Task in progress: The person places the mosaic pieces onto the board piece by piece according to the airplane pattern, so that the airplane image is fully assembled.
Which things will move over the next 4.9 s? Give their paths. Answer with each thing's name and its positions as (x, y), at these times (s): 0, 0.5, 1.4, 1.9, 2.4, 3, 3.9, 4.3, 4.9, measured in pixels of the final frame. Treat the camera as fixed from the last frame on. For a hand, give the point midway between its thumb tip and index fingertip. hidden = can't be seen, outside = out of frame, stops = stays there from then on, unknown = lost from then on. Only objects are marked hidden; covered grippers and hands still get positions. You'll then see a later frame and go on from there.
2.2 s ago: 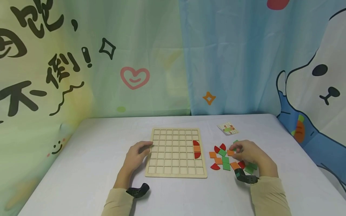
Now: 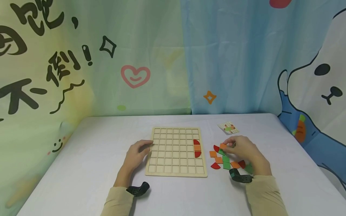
orange square tile: (223, 146) (211, 147) (197, 152) (193, 153) stops
right hand: (225, 147) (214, 147) (200, 152) (197, 154) stops

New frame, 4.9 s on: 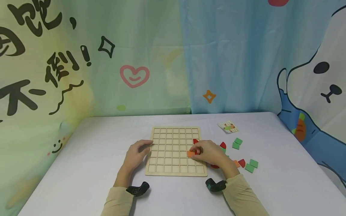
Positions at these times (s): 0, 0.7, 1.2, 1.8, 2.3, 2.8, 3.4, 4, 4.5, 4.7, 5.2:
orange square tile: (237, 164) (237, 164) (237, 164) (237, 164) (236, 165) (234, 157) (232, 154) (230, 153) stops
right hand: (194, 154) (194, 154) (198, 150) (225, 146) (233, 156) (234, 151) stops

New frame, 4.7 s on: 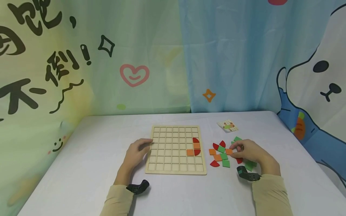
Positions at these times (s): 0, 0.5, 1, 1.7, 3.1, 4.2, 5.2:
orange square tile: (229, 152) (228, 152) (228, 151) (228, 151) (212, 143) (195, 143) (190, 146)
right hand: (232, 152) (232, 152) (232, 152) (232, 151) (216, 143) (199, 143) (196, 144)

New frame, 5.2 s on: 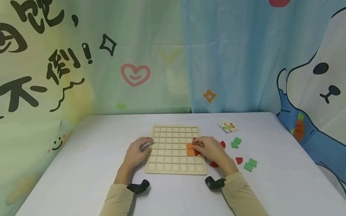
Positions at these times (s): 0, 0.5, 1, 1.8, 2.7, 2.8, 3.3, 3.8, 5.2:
right hand: (196, 144) (195, 145) (195, 145) (212, 136) (242, 139) (243, 139) (242, 142) (242, 141) (239, 137)

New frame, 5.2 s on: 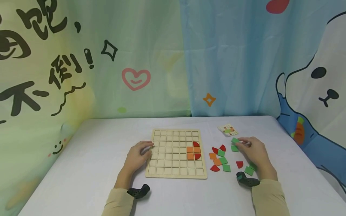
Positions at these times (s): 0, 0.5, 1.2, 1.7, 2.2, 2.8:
green square tile: (235, 141) (230, 138) (223, 138) (216, 138) (206, 139) (192, 145)
right hand: (239, 140) (235, 139) (228, 138) (221, 138) (212, 139) (197, 144)

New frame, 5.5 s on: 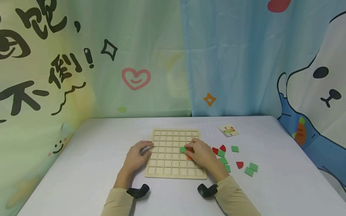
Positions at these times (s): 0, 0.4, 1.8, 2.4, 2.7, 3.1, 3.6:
right hand: (188, 148) (188, 148) (188, 148) (197, 141) (213, 138) (232, 138) (239, 146)

